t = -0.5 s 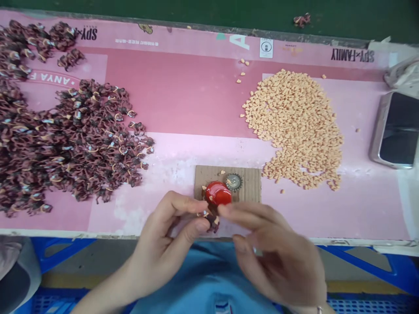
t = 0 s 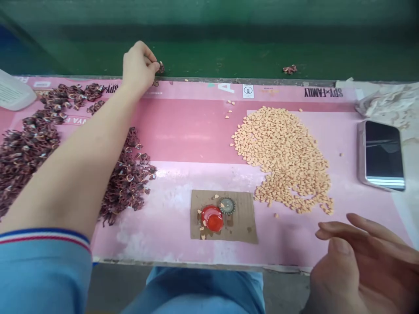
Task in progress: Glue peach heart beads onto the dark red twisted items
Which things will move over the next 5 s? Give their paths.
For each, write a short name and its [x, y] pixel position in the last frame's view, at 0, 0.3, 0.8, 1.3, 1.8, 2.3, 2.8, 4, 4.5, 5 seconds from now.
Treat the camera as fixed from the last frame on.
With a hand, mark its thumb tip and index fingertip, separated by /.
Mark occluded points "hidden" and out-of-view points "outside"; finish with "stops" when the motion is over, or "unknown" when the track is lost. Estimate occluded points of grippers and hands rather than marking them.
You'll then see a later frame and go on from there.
dark red twisted item: [160, 67] [294, 72] stops
dark red twisted item: hidden hidden hidden hidden hidden hidden hidden [185, 260] [185, 263] [182, 168]
peach heart bead: [277, 215] [277, 215] [277, 215] [251, 234] [212, 262] [212, 256] [209, 254] [214, 258] [205, 257] hidden
left hand: [160, 55]/[153, 70] [146, 62]/[143, 77] [144, 125]/[135, 130] [136, 187]/[141, 183] [208, 257]/[210, 270] [204, 253]/[209, 261] [201, 252]/[206, 259] [189, 256]/[184, 255] [187, 257]/[177, 262] [173, 162]/[181, 158]

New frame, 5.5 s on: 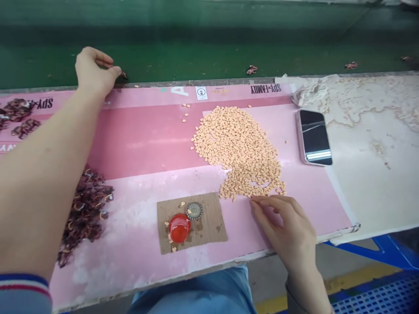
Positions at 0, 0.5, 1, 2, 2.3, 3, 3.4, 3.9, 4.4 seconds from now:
dark red twisted item: [123, 76] [128, 86] stops
peach heart bead: hidden [229, 260] [170, 313] hidden hidden hidden hidden hidden hidden
left hand: [119, 62]/[109, 68] [153, 211]/[159, 217] outside/[183, 309] [157, 287]/[160, 309] [141, 282]/[140, 301] [117, 305]/[126, 277] [111, 228]/[118, 218] [93, 241]/[96, 240] outside/[172, 296]
right hand: [257, 201]/[258, 203] [229, 243]/[244, 276] [180, 300]/outside [171, 291]/[168, 294] [193, 268]/[182, 288] [257, 206]/[256, 208] [249, 199]/[251, 200] [248, 199]/[258, 205] [179, 293]/outside

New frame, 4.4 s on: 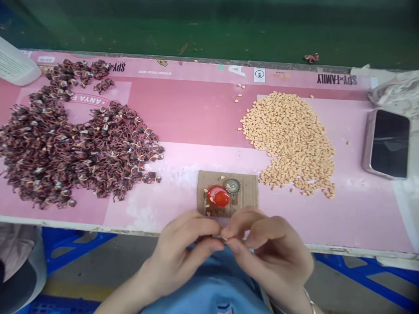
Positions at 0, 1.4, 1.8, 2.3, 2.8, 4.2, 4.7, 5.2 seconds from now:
dark red twisted item: hidden [166, 212] [162, 209] [201, 237] [205, 231] [237, 214] [181, 33] [251, 46]
peach heart bead: [223, 239] [228, 197] [227, 198] [213, 232] hidden [251, 209] hidden hidden
left hand: [221, 245]/[218, 240] [168, 208]/[178, 208] [163, 209]/[167, 192] [191, 219]/[207, 206] [197, 212]/[206, 214] [234, 204]/[244, 199] [184, 28]/[182, 43] [148, 118]/[148, 119]
right hand: [231, 235]/[248, 257] [235, 194]/[229, 204] [233, 200]/[227, 209] [215, 226]/[210, 239] [214, 231]/[204, 224] [272, 219]/[253, 205] [348, 227]/[343, 207] [313, 199]/[325, 180]

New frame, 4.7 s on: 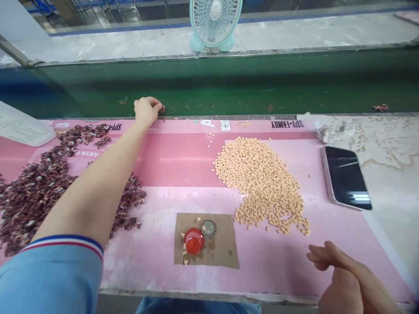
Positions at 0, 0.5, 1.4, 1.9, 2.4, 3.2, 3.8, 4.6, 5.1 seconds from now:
dark red twisted item: [162, 109] [198, 128] stops
dark red twisted item: hidden hidden hidden hidden [184, 281] [160, 268] [183, 275] [167, 162] [159, 110]
peach heart bead: hidden hidden hidden [263, 262] [194, 272] [198, 247] [174, 272] hidden hidden
left hand: [167, 101]/[168, 107] [135, 169]/[138, 167] [132, 179]/[132, 176] unknown
right hand: [325, 273]/[319, 248] [294, 238]/[298, 216] [288, 252]/[287, 252] [267, 258]/[261, 265] [205, 266]/[194, 276] [204, 249]/[198, 257] [182, 263]/[173, 279] [306, 252]/[303, 248] [291, 235]/[291, 238]

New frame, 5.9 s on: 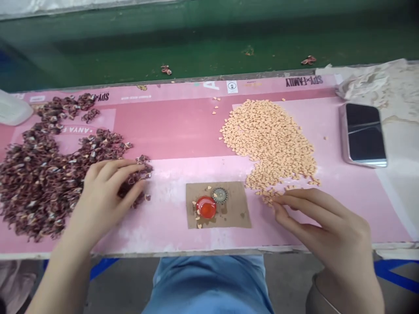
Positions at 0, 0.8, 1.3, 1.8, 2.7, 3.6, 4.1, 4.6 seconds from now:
dark red twisted item: hidden hidden hidden hidden [173, 228] [184, 233] [178, 156] hidden
peach heart bead: [270, 202] [211, 237] [211, 233] [210, 216] [222, 206] [196, 173] [182, 154] hidden
left hand: [141, 176]/[142, 169] [199, 235]/[209, 247] [193, 233]/[202, 238] [163, 224]/[178, 216] [185, 233]/[189, 215] [199, 237]/[202, 218] [179, 160]/[176, 150] unknown
right hand: [277, 200]/[277, 204] [220, 227]/[215, 242] [216, 225]/[213, 235] [217, 221]/[212, 222] [232, 205]/[226, 211] [214, 238]/[199, 237] unknown

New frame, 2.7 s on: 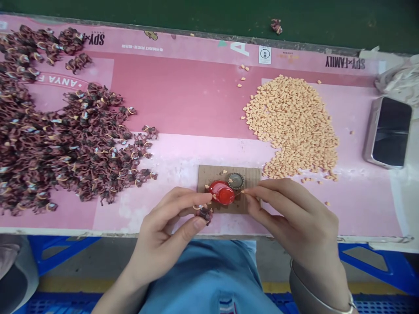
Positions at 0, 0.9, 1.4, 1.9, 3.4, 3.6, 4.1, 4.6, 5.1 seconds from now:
dark red twisted item: [203, 213] [225, 222] [194, 130] hidden [232, 5] stops
peach heart bead: [242, 192] [220, 151] [206, 126] hidden hidden hidden hidden hidden hidden
peach heart bead: [327, 203] [327, 203] [327, 203] hidden [216, 248] [218, 243] [218, 232] [247, 212] [230, 200]
left hand: [203, 217]/[212, 198] [225, 224]/[228, 203] [203, 132]/[197, 121] unknown
right hand: [254, 191]/[248, 197] [238, 225]/[221, 223] unknown

